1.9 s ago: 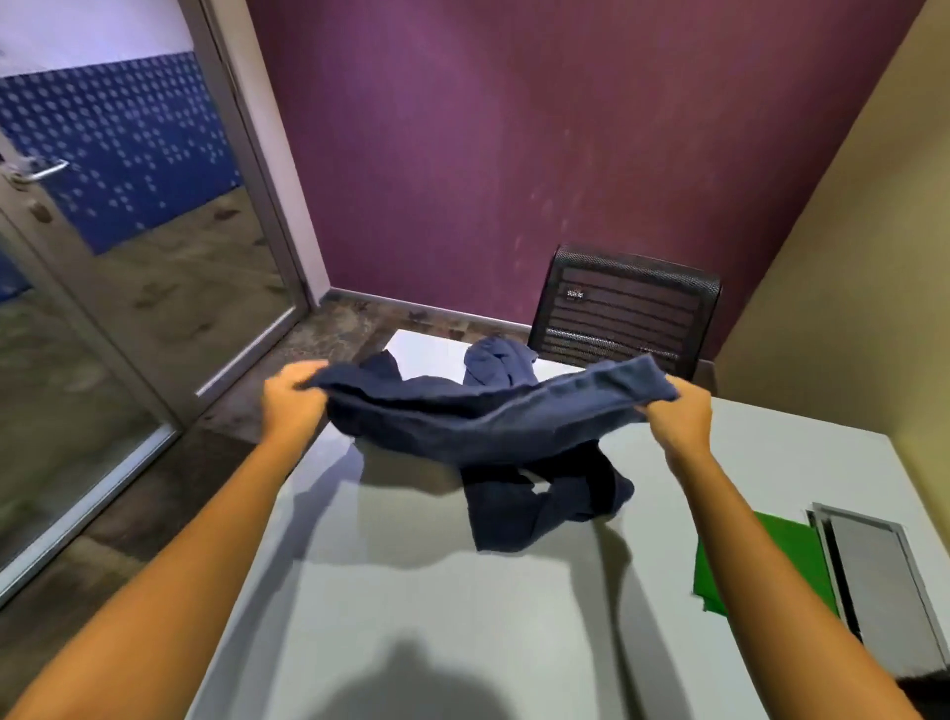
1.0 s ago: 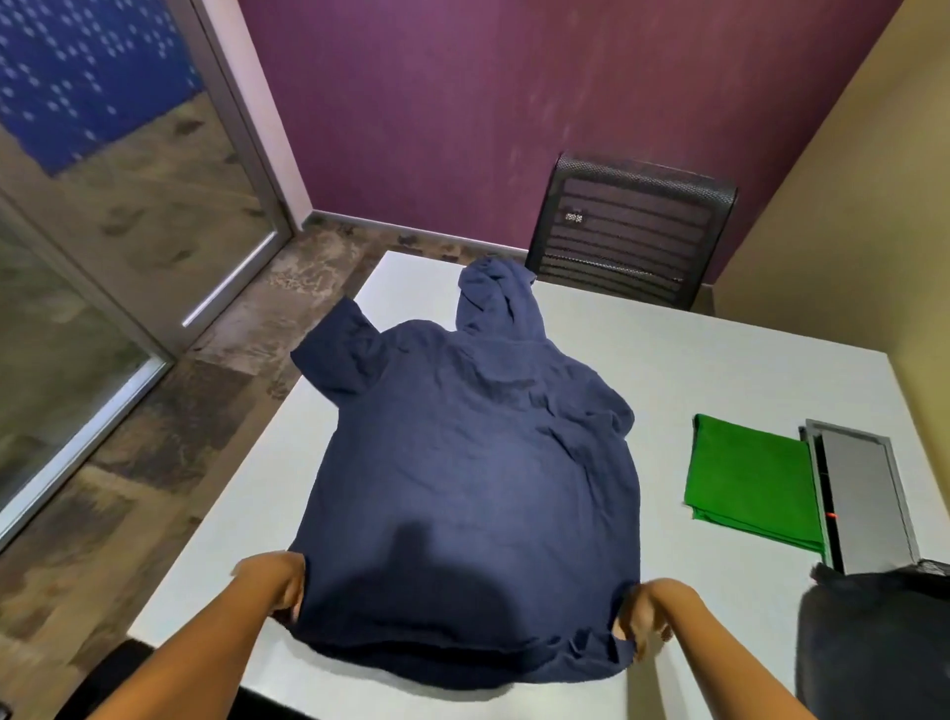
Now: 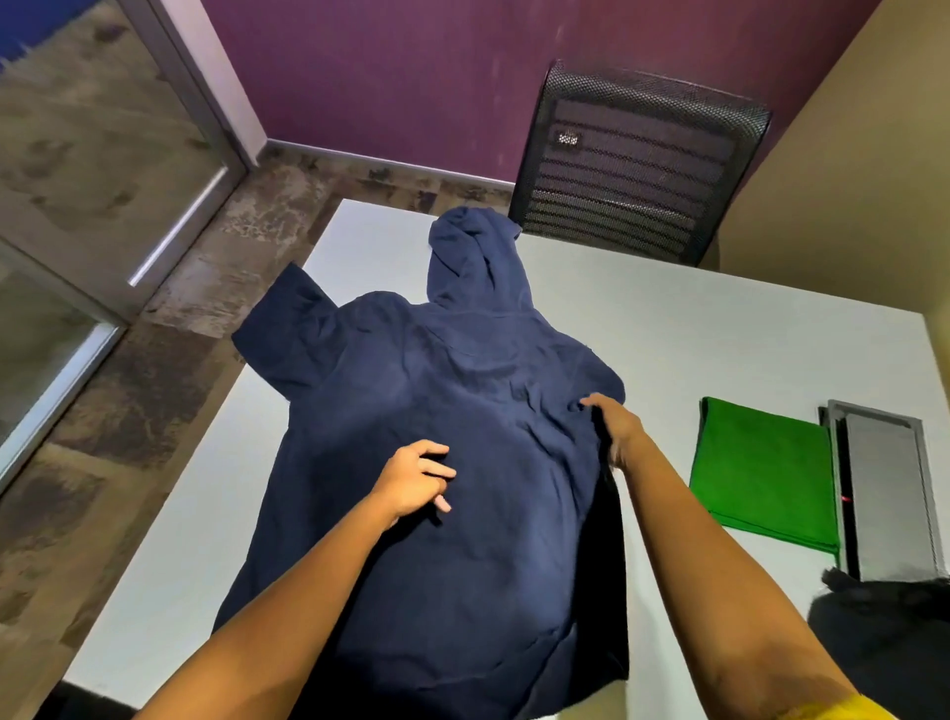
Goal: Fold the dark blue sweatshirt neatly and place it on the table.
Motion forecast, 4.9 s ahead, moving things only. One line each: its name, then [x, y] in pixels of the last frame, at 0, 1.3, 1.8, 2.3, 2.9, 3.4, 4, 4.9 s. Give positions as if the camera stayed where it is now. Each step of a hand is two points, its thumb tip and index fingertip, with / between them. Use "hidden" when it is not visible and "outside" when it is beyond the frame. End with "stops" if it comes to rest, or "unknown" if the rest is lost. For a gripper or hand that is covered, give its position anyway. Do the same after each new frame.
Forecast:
dark blue hooded sweatshirt: [453, 475] [416, 493] [453, 475] [447, 479] [440, 493] [440, 507] [445, 546] [446, 550]
left hand: [436, 491]/[447, 458] [418, 425]/[435, 438] [445, 523]/[443, 452] [447, 524]/[440, 456] [451, 625]/[435, 526] [451, 648]/[415, 554] outside/[366, 620] [362, 700]/[302, 642]
right hand: [577, 401]/[582, 410] [551, 423]/[555, 430] [745, 263]/[749, 272] [624, 436]/[629, 421] [557, 634]/[573, 616] outside outside [515, 666]/[526, 654]

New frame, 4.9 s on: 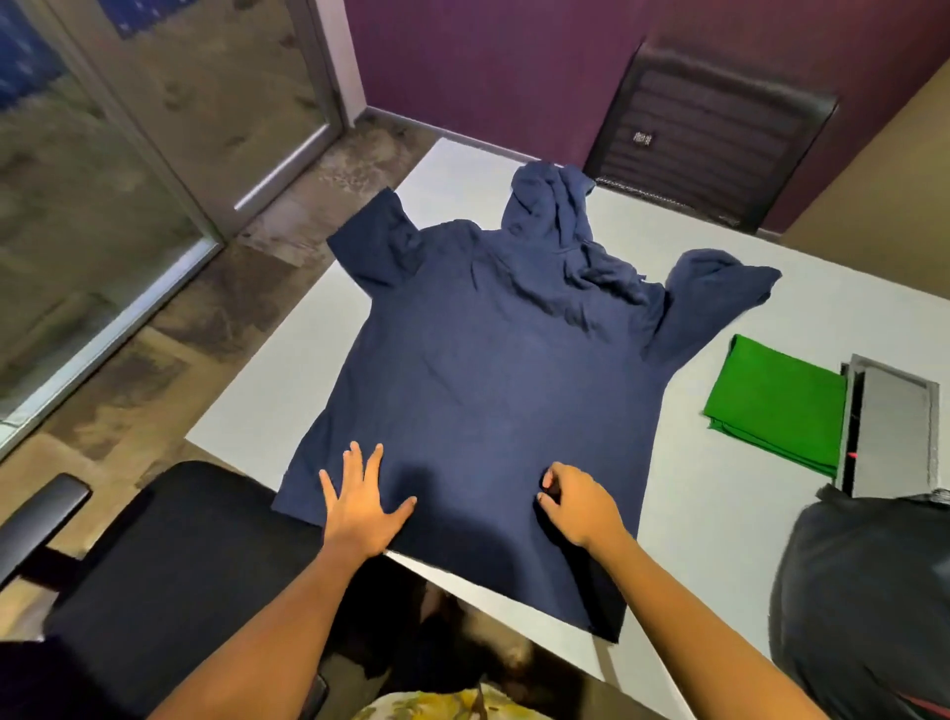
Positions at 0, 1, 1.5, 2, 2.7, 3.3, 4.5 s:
dark blue hooded sweatshirt: [497, 393] [496, 367] [493, 359] [501, 354] [510, 373] stops
left hand: [412, 490]/[373, 440] [377, 249]/[358, 264] [362, 190]/[368, 204] [453, 303]/[455, 297] [460, 288]/[441, 297] [533, 434]/[543, 421] [323, 464]/[317, 456]
right hand: [539, 489]/[549, 485] [478, 429]/[506, 349] [479, 429]/[505, 347] [479, 428]/[508, 352] [480, 422]/[517, 365] [639, 403]/[592, 422] [609, 174]/[587, 181]

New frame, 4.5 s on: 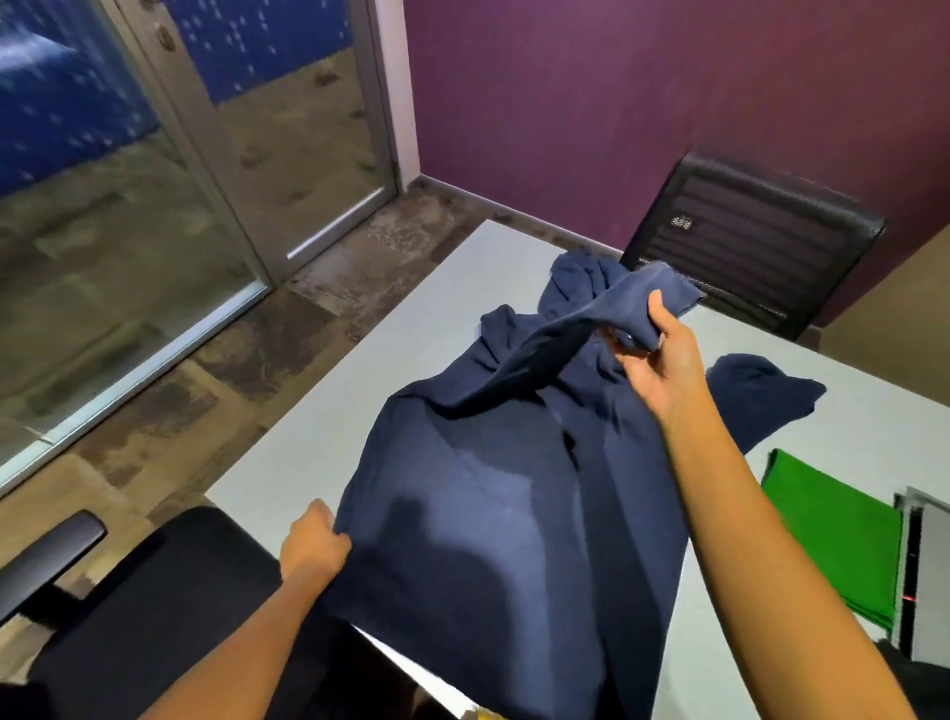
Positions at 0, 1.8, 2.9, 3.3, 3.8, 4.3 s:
dark blue hooded sweatshirt: [527, 475] [587, 504] [567, 494] [562, 476] [527, 448] [520, 434]
left hand: [333, 540]/[329, 530] [514, 646]/[503, 637] [428, 604]/[402, 571] [417, 576]/[396, 566] [374, 531]/[359, 518] [448, 492]/[462, 429]
right hand: [649, 294]/[626, 294] [833, 361]/[862, 354] [465, 672]/[450, 626] [512, 550]/[531, 487] [467, 522]/[485, 448] [493, 413]/[503, 419]

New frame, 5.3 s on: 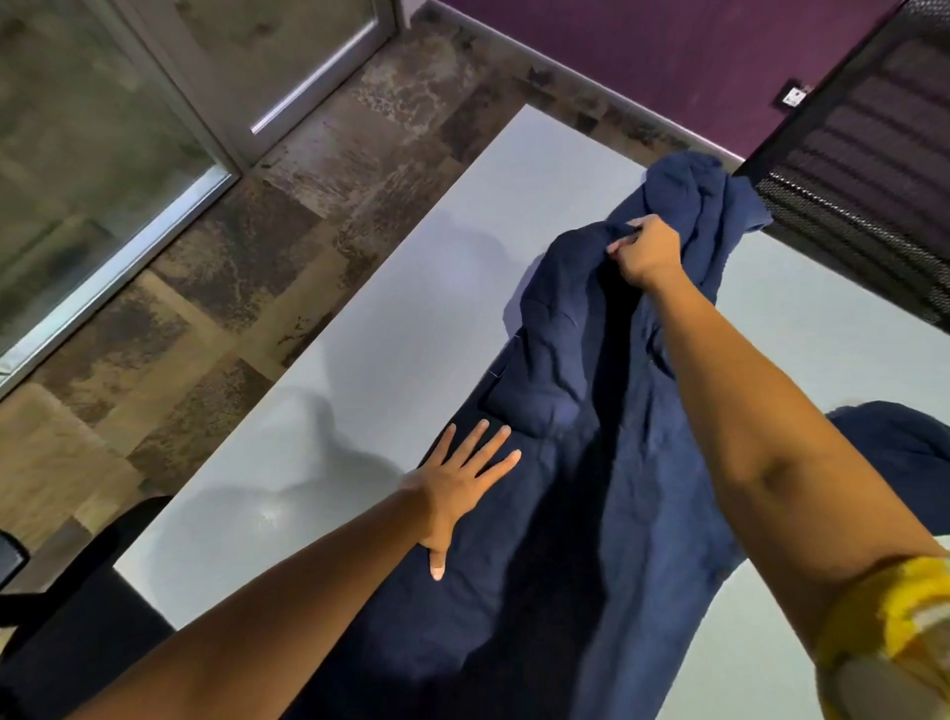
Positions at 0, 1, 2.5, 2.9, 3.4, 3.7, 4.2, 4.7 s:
dark blue hooded sweatshirt: [572, 475] [592, 477] [573, 521] [567, 536] [577, 524] [572, 522] [559, 553] [555, 644]
left hand: [436, 567]/[511, 440] [434, 575]/[512, 436] [522, 442]/[515, 454] [586, 434]/[554, 396] [627, 408]/[560, 347] [598, 430]/[545, 403] [522, 439]/[512, 426] [574, 369]/[528, 366]
right hand: [612, 253]/[626, 243] [507, 400]/[533, 353] [626, 580]/[589, 554] [627, 618]/[608, 566] [625, 616]/[609, 568] [624, 618]/[608, 570] [585, 679]/[638, 622] outside

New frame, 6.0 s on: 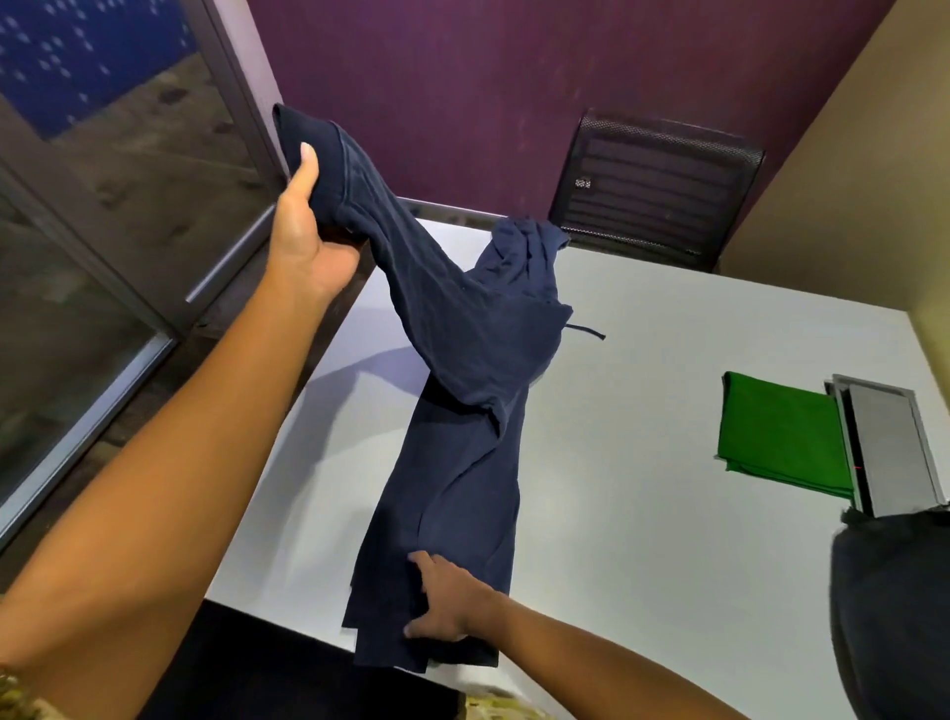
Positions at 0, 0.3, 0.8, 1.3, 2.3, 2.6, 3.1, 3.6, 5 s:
dark blue hooded sweatshirt: [468, 416] [467, 416] [479, 417] [470, 389] [458, 403] [452, 417] [468, 433] [474, 427] [481, 403]
left hand: [326, 151]/[363, 164] [445, 270]/[461, 247] [476, 480]/[492, 472] [300, 151]/[301, 139] [460, 521]/[474, 523] [457, 550]/[470, 550] [435, 617]/[451, 613] [454, 551]/[442, 556] [467, 355]/[476, 345]
right hand: [407, 627]/[414, 560] [456, 512]/[455, 518] [523, 471]/[517, 478] [499, 395]/[525, 368] [506, 399]/[497, 408] [468, 452]/[487, 456] [501, 513]/[518, 509] [484, 534]/[506, 544] [550, 354]/[565, 325]

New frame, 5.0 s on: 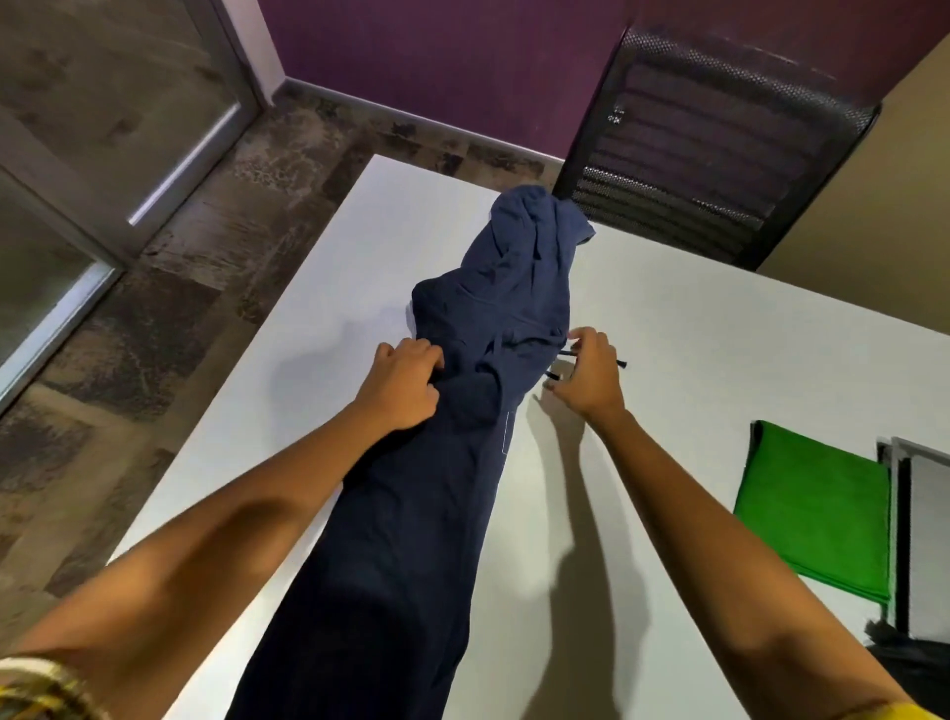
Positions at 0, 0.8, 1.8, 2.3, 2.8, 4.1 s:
dark blue hooded sweatshirt: [438, 445] [456, 442] [474, 448] [474, 441] [478, 428] [459, 489]
left hand: [424, 383]/[439, 367] [429, 351]/[447, 340] [495, 404]/[472, 359] [500, 428]/[483, 360] [501, 427]/[484, 359] [472, 430]/[458, 438]
right hand: [536, 382]/[561, 344] [568, 311]/[554, 315] [526, 360]/[530, 361] [556, 262]/[589, 270] [536, 279]/[532, 251] [498, 431]/[494, 431]

